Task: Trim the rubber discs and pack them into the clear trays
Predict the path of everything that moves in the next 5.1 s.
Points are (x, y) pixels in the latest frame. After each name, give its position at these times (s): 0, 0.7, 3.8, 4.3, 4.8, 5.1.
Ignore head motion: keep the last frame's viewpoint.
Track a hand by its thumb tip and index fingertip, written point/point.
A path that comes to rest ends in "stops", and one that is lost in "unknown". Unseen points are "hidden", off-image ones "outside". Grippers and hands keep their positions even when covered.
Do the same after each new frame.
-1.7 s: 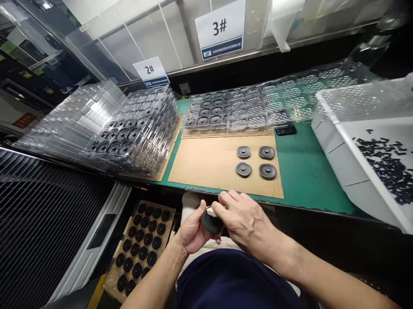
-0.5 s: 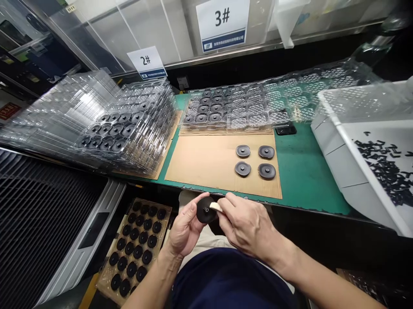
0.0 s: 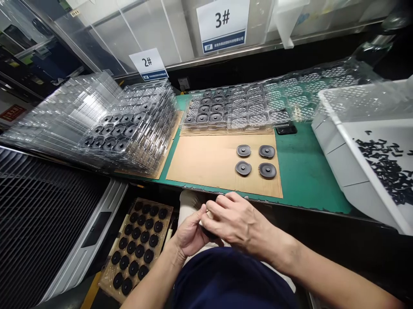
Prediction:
cream sanding block: (210, 215) (217, 208) hidden hidden (215, 196) (202, 205)
black rubber disc: (208, 230) (206, 204) hidden hidden hidden hidden
black rubber disc: (243, 168) (243, 168) (247, 165) (215, 200) (178, 212) (177, 205)
left hand: (208, 205)/(220, 212) (200, 210)/(195, 192) (244, 166)/(241, 159) (219, 196)/(216, 188) (196, 215)/(197, 188) (184, 202)/(191, 185)
right hand: (214, 222)/(206, 219) (222, 213)/(223, 221) (241, 182)/(237, 183) unknown

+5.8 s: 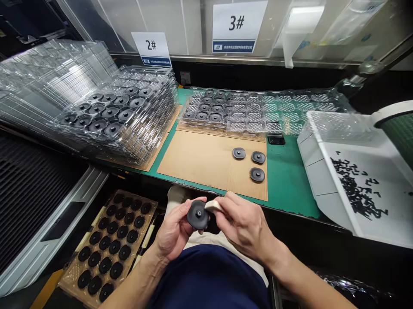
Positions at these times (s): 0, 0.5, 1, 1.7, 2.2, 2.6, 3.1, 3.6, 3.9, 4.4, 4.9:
cream sanding block: (212, 206) (207, 213) (203, 212) (193, 214) (199, 207) (204, 205) (198, 206) (197, 204) (196, 213) (209, 202) (212, 207)
black rubber disc: (199, 215) (198, 221) (199, 224) (196, 221) (195, 216) (192, 202) (194, 214) (195, 212) (195, 204) (192, 207) (197, 211)
left hand: (191, 200)/(203, 199) (191, 204)/(205, 205) (191, 201)/(207, 204) (191, 200)/(202, 205) (189, 198)/(204, 208) (185, 198)/(191, 188) (184, 199)/(201, 198) (187, 201)/(199, 197) (195, 223)/(189, 191) (190, 218)/(187, 190) (190, 215)/(193, 193)
right hand: (217, 218)/(216, 225) (214, 219)/(208, 221) (211, 218)/(206, 218) (203, 215)/(200, 215) (208, 208)/(204, 209) (207, 208)/(212, 218) (206, 212)/(204, 211) (203, 212)/(204, 215) (202, 218)/(204, 227) (210, 212)/(213, 223) (216, 216)/(217, 225)

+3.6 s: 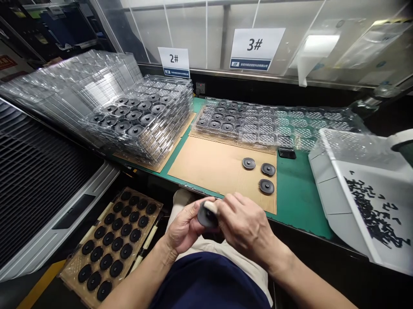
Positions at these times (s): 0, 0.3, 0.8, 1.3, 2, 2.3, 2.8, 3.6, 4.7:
cream sanding block: (211, 207) (212, 215) (224, 206) (226, 212) (232, 217) (229, 224) (229, 224) (220, 228) (228, 218)
black rubber disc: (208, 215) (210, 206) (208, 209) (211, 214) (213, 223) (217, 223) (216, 223) (218, 240) (215, 210)
left hand: (201, 203)/(212, 201) (211, 225)/(205, 193) (206, 219)/(203, 192) (205, 216)/(208, 196) (208, 211)/(215, 205) (212, 211)/(221, 207) (212, 211)/(221, 208) (216, 216)/(222, 235) (211, 208)/(213, 196)
right hand: (217, 215)/(217, 218) (218, 220)/(218, 230) (225, 216)/(226, 227) (230, 221)/(230, 230) (238, 222)/(242, 232) (236, 234)/(242, 244) (235, 232)/(242, 242) (227, 235)/(226, 234) (229, 217)/(235, 228)

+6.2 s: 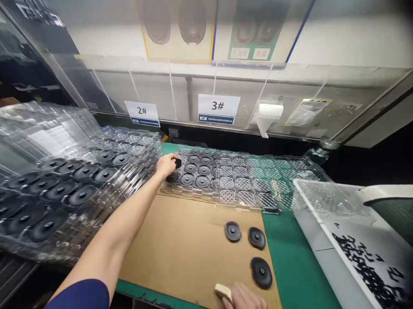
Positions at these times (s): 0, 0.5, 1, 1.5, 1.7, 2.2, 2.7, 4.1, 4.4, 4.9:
cream sanding block: hidden hidden (225, 291) (228, 305) outside outside hidden outside outside outside
black rubber disc: (233, 231) (233, 231) (237, 232) (190, 289) outside outside outside outside outside outside
left hand: (178, 159)/(177, 159) (181, 167)/(185, 165) (244, 250)/(241, 221) (213, 278)/(201, 282) outside unknown

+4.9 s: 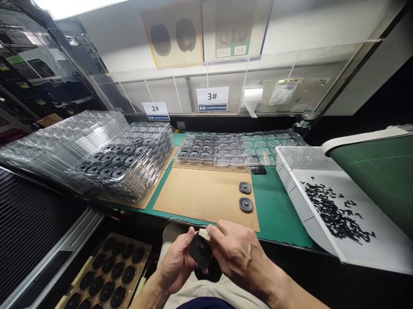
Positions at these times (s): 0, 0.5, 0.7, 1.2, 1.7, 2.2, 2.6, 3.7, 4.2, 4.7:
cream sanding block: (204, 233) (197, 235) (203, 234) (206, 237) (195, 246) (201, 235) (197, 247) (194, 254) (195, 255) (208, 244)
black rubber disc: (201, 247) (196, 251) (195, 239) (196, 239) (196, 260) (192, 233) (190, 230) (198, 268) (197, 250) (196, 245)
left hand: (195, 227)/(207, 233) (191, 226)/(202, 236) (187, 224)/(199, 227) (188, 226)/(200, 225) (193, 230)/(206, 248) (184, 236)/(187, 217) (185, 237)/(184, 217) (194, 237)/(206, 255) (196, 237)/(206, 252) (187, 230)/(200, 228)
right hand: (213, 239)/(213, 246) (208, 241)/(207, 246) (209, 239)/(210, 247) (211, 244)/(215, 252) (207, 246)/(205, 247) (205, 243)/(209, 253) (203, 245)/(207, 254) (205, 252)/(199, 250) (209, 255)/(203, 254) (214, 252)/(216, 258)

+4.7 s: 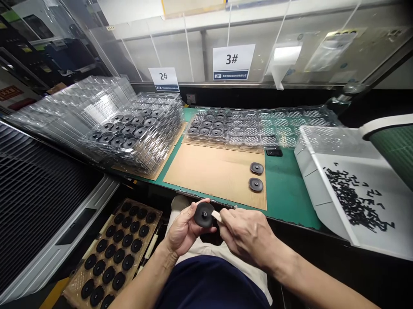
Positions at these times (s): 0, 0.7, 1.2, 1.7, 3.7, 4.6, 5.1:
cream sanding block: (217, 215) (213, 219) (208, 208) (222, 185) hidden (271, 214) (260, 219)
black rubber disc: (205, 215) (209, 209) (201, 212) (209, 212) (198, 118) hidden hidden
black rubber disc: (256, 184) (256, 184) (256, 184) (256, 184) (256, 184) (258, 186) (249, 221)
left hand: (196, 201)/(209, 200) (203, 214)/(204, 194) (190, 207)/(199, 195) (203, 207)/(211, 197) (203, 113)/(205, 112) (262, 194)/(265, 182) (258, 239)/(256, 222)
right hand: (223, 222)/(225, 228) (215, 218)/(225, 230) (214, 214)/(217, 220) (224, 189)/(218, 188) unknown

